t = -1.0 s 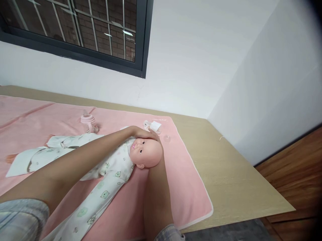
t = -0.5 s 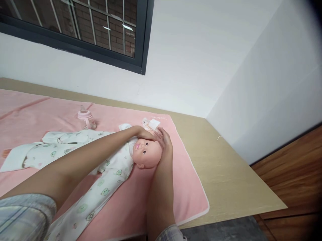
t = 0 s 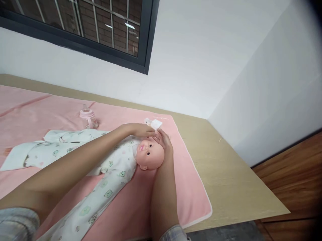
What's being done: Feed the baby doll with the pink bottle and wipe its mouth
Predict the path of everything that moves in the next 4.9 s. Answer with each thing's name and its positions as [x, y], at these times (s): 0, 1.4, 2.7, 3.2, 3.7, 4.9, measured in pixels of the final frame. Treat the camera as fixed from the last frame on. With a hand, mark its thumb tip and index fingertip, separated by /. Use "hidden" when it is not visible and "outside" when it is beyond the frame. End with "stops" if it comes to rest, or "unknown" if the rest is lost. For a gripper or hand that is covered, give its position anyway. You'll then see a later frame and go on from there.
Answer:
baby doll in white pajamas: [113, 157] [97, 146] stops
white folded wipe: [156, 124] [139, 123] [137, 125] [139, 144] [139, 148] [142, 142]
left hand: [157, 137]/[153, 140] [130, 112]/[139, 126] [137, 126]/[137, 125] [139, 146]/[133, 146] [135, 150]/[130, 147] [137, 144]/[131, 144]
right hand: [159, 130]/[157, 130] [152, 131]/[141, 126] [144, 130]/[137, 130] [159, 132]/[154, 131] [156, 135]/[153, 134] [155, 134]/[153, 134]

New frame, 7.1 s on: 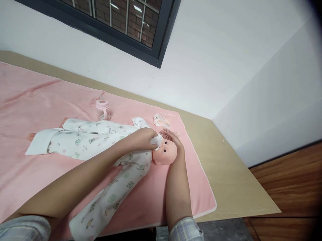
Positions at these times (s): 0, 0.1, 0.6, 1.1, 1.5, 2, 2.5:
white folded wipe: [157, 141] [156, 142] [156, 140] [159, 135] stops
left hand: [152, 145]/[150, 144] [152, 146]/[149, 143] [151, 143]/[149, 142] [155, 139]/[154, 142] [155, 137]/[159, 141] [156, 141]/[159, 144] [156, 139]/[156, 142]

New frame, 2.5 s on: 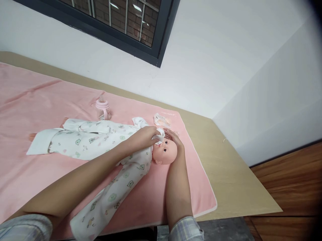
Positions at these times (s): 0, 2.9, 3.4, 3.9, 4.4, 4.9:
white folded wipe: [160, 136] [164, 120] stops
pink baby bottle: [103, 109] [99, 108] [100, 109] [97, 108] [135, 112] [149, 124]
clear bottle cap: hidden hidden hidden [175, 134] [179, 112] [165, 114]
left hand: [156, 139]/[156, 142] [103, 114]/[97, 101] [104, 114]/[98, 101] [104, 112]/[94, 99] [138, 115]/[140, 101] [151, 131]/[155, 112]

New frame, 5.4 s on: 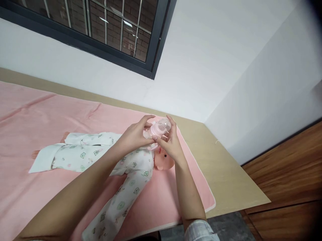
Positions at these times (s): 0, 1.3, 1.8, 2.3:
pink baby bottle: [155, 131] [182, 138] stops
clear bottle cap: [164, 125] [186, 133] stops
right hand: [154, 137]/[167, 115] [180, 137]/[192, 132] [188, 137]/[195, 136] [212, 138]/[212, 135]

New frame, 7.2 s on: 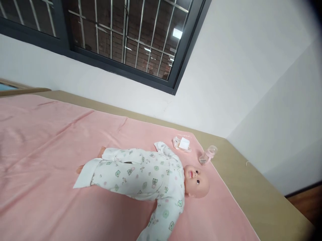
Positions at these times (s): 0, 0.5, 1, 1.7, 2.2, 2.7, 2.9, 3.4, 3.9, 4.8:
pink baby bottle: [207, 155] [207, 155] [207, 155] [207, 154] [206, 154] [207, 149] [207, 147] [189, 144] [158, 131] hidden
clear bottle cap: [213, 150] [213, 150] [213, 150] [213, 148] [211, 149] [215, 144] [215, 141] [203, 142] [211, 142] [199, 157]

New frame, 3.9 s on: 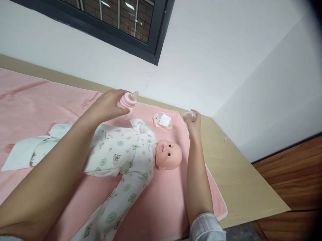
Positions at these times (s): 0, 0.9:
clear bottle cap: [190, 117] [180, 134]
right hand: [184, 117]/[191, 111] [180, 128]/[182, 128]

